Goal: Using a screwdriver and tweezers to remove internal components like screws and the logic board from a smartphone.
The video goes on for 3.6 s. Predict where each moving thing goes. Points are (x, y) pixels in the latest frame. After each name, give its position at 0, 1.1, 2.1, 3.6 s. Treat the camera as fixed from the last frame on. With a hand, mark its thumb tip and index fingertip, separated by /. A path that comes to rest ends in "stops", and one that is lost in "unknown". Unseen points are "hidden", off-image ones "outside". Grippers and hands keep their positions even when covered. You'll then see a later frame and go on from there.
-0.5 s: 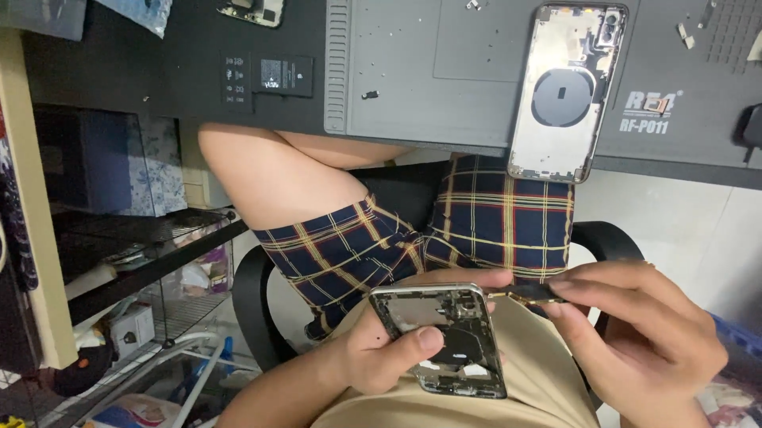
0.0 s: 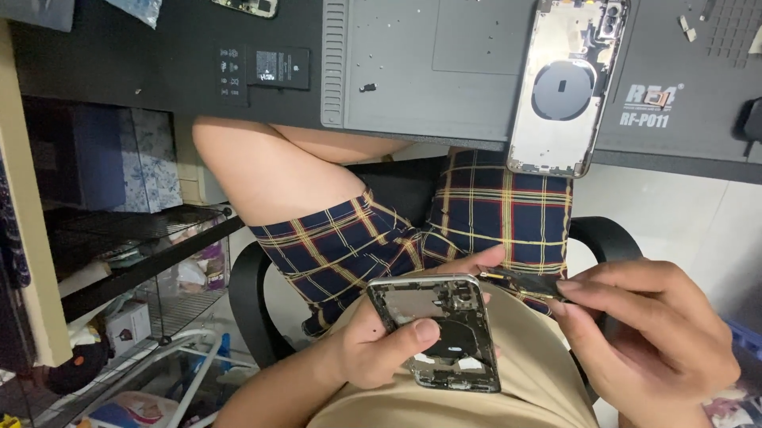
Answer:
opened phone chassis with black charging coil: (438, 334) (462, 386) (303, 316) (302, 297)
phone logic board: (524, 285) (542, 295) (369, 149) (41, 89)
left hand: (437, 321)/(488, 292) (459, 382)/(514, 354) (280, 297)/(339, 227) (284, 279)/(290, 308)
right hand: (550, 292)/(573, 286) (552, 284)/(550, 275) (420, 171)/(425, 170) (410, 253)/(403, 241)

